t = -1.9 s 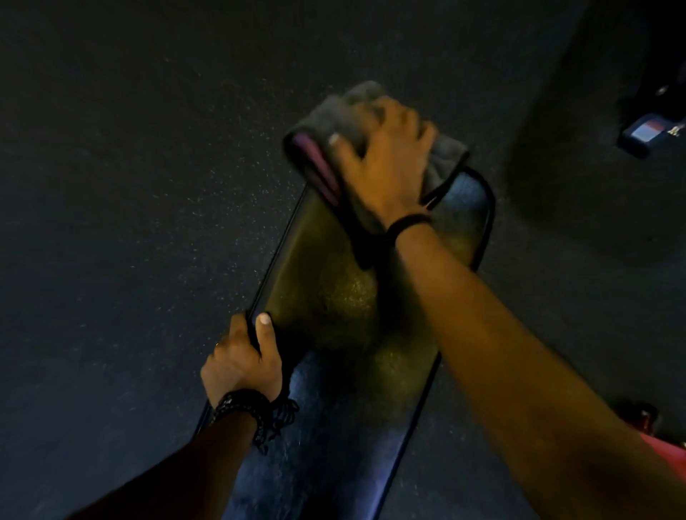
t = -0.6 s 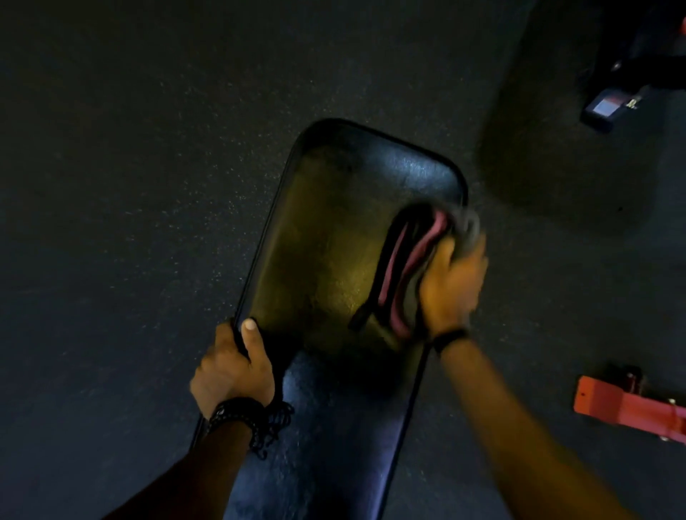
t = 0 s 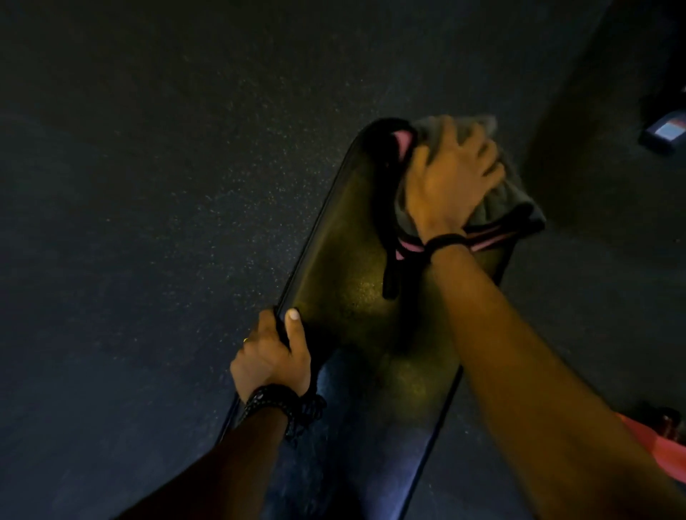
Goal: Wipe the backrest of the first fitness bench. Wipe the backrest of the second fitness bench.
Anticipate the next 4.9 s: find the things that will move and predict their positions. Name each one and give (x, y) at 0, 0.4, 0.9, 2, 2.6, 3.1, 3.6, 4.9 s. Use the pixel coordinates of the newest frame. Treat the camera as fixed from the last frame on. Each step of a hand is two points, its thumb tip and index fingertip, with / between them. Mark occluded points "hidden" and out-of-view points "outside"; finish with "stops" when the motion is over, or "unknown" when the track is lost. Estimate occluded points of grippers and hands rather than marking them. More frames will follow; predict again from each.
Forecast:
gray and pink cleaning cloth: (456, 191) (371, 186) (318, 249) (321, 465) outside hidden hidden hidden
left hand: (295, 313)/(274, 311) (294, 311)/(275, 314) (289, 308)/(276, 312) outside/(213, 475) outside unknown
right hand: (420, 149)/(447, 121) (318, 165)/(343, 141) (281, 290)/(291, 250) (289, 489)/(303, 438) outside unknown

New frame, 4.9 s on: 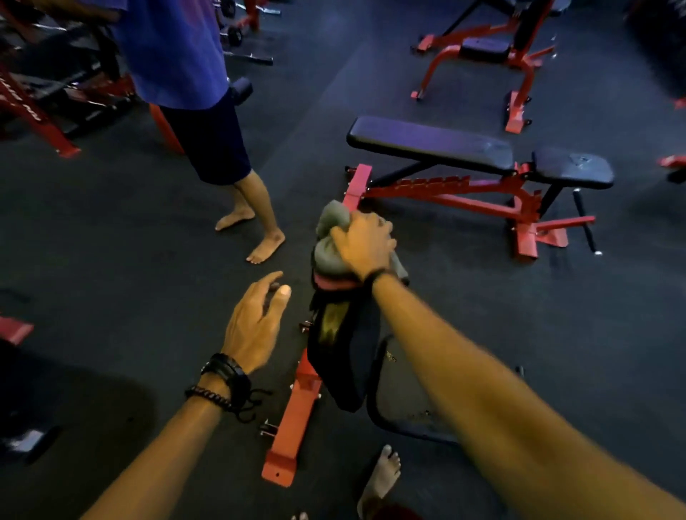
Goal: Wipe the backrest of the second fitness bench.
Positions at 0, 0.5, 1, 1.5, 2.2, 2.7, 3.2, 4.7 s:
gray and pink cleaning cloth: (345, 255) (356, 283) (376, 263) (392, 244) (380, 267) (383, 296) (389, 327) (370, 399)
left hand: (287, 285)/(284, 270) (323, 236)/(319, 229) (379, 236)/(368, 222) (376, 236)/(377, 227) (375, 237)/(382, 231) (376, 236)/(380, 233) (376, 239)/(380, 234) (375, 245)/(379, 236)
right hand: (336, 233)/(352, 222) (339, 273)/(358, 243) (379, 247)/(370, 253) (382, 237)/(401, 226) (379, 258)/(382, 250) (386, 292)/(383, 293) (384, 328)/(395, 330) (384, 380)/(383, 393)

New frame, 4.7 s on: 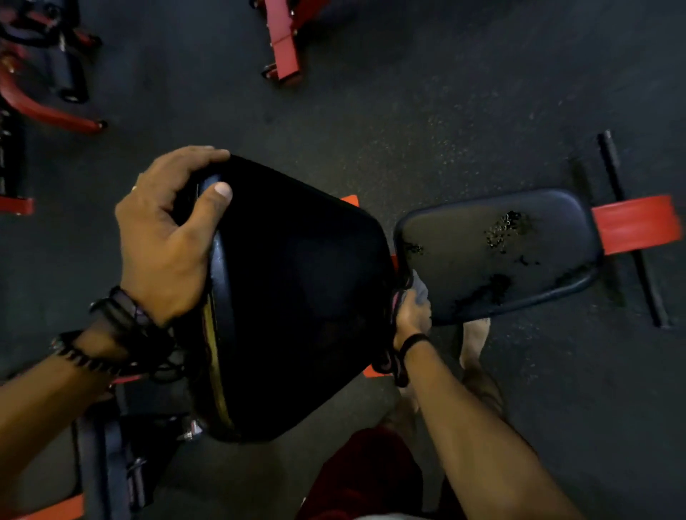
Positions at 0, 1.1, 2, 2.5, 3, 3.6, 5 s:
gray and pink cleaning cloth: (407, 316) (357, 347) (337, 239) (329, 246) (367, 239) (367, 254) outside
left hand: (223, 186)/(226, 157) (207, 172)/(227, 146) (223, 244)/(179, 170) (227, 240)/(180, 167) (224, 237)/(180, 167) (226, 234)/(185, 172) outside/(513, 435)
right hand: (413, 290)/(421, 297) (362, 334)/(376, 318) (317, 234)/(355, 210) (315, 244)/(349, 221) (359, 234)/(389, 202) (363, 258)/(385, 229) outside

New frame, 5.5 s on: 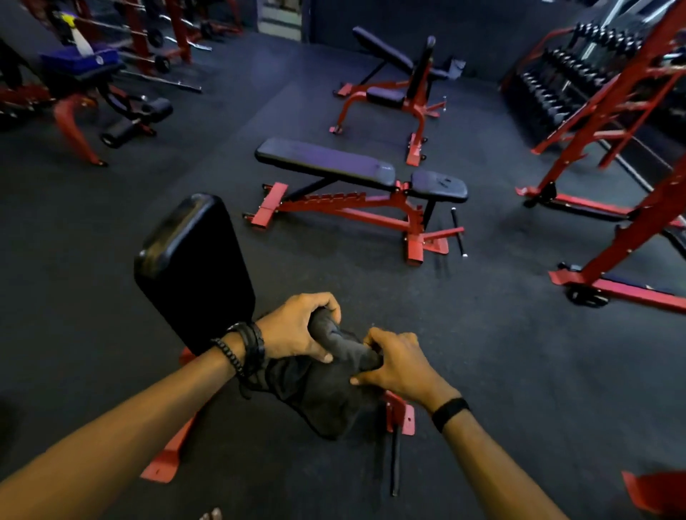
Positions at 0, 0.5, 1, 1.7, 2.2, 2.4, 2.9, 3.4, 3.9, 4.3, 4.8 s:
gray and pink cleaning cloth: (322, 375) (359, 350) (331, 329) (316, 348) (332, 337) (305, 352) (349, 351) (336, 329) (321, 324) (311, 324) (293, 324)
left hand: (335, 358)/(336, 322) (329, 346)/(317, 343) (291, 345)/(254, 346) (306, 371)/(286, 388) (285, 376)/(266, 388) (286, 370)/(267, 382) (286, 352)/(264, 362) (289, 348)/(267, 356) (288, 348)/(267, 356) (288, 351)/(267, 360) (290, 359)/(268, 361)
right hand: (351, 378)/(366, 352) (386, 320)/(375, 312) (325, 301)/(302, 276) (314, 372)/(303, 354) (324, 348)/(320, 336) (298, 366)/(289, 355) (352, 370)/(338, 358) (334, 329)/(333, 325) (318, 323)/(318, 320) (311, 331)/(301, 323) (282, 340)/(273, 330)

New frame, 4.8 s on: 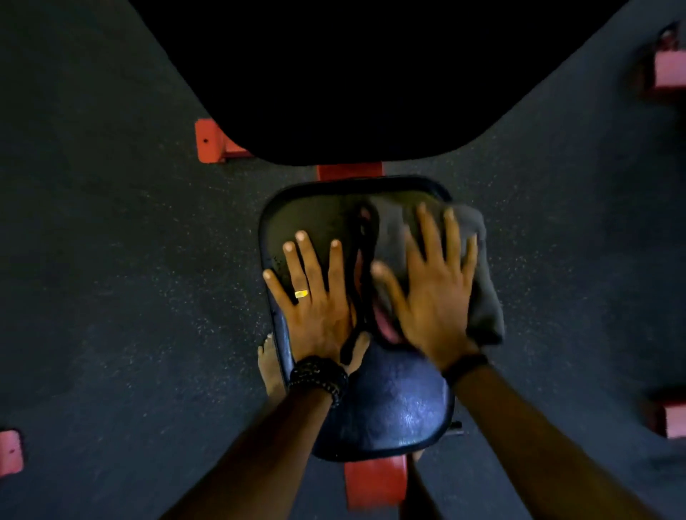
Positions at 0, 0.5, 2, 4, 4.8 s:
gray and pink cleaning cloth: (429, 273) (390, 242) (307, 341) (462, 387) (453, 262)
left hand: (341, 294)/(324, 244) (238, 333)/(218, 284) (209, 302)/(206, 263) (370, 289)/(377, 245) (364, 297)/(371, 244)
right hand: (376, 262)/(399, 225) (334, 195)/(378, 183) (254, 368)/(248, 335) (476, 393)/(474, 401) (457, 244)/(465, 253)

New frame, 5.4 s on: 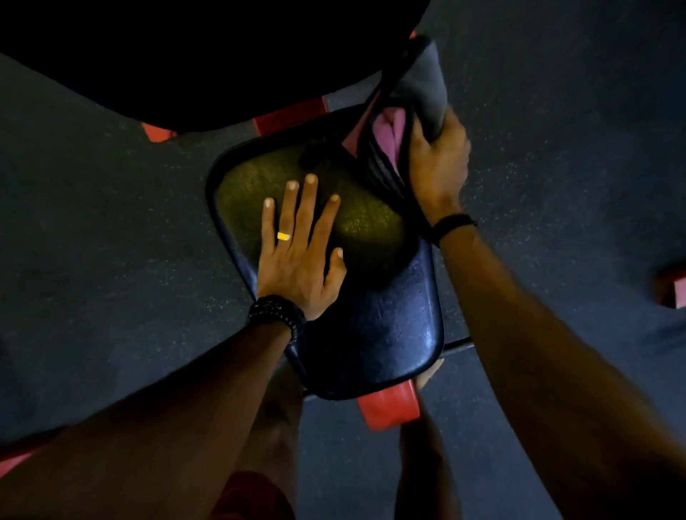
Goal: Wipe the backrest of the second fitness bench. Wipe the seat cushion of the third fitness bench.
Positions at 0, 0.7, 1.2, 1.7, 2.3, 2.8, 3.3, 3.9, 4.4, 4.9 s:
gray and pink cleaning cloth: (402, 123) (426, 212) (415, 181) (509, 441) outside hidden hidden hidden hidden hidden
left hand: (334, 246)/(326, 194) (336, 244)/(329, 194) (336, 248)/(331, 195) (357, 308)/(343, 276) outside unknown
right hand: (410, 103)/(418, 113) (433, 227)/(439, 218) (417, 209)/(436, 180) (503, 435)/(516, 385) outside unknown

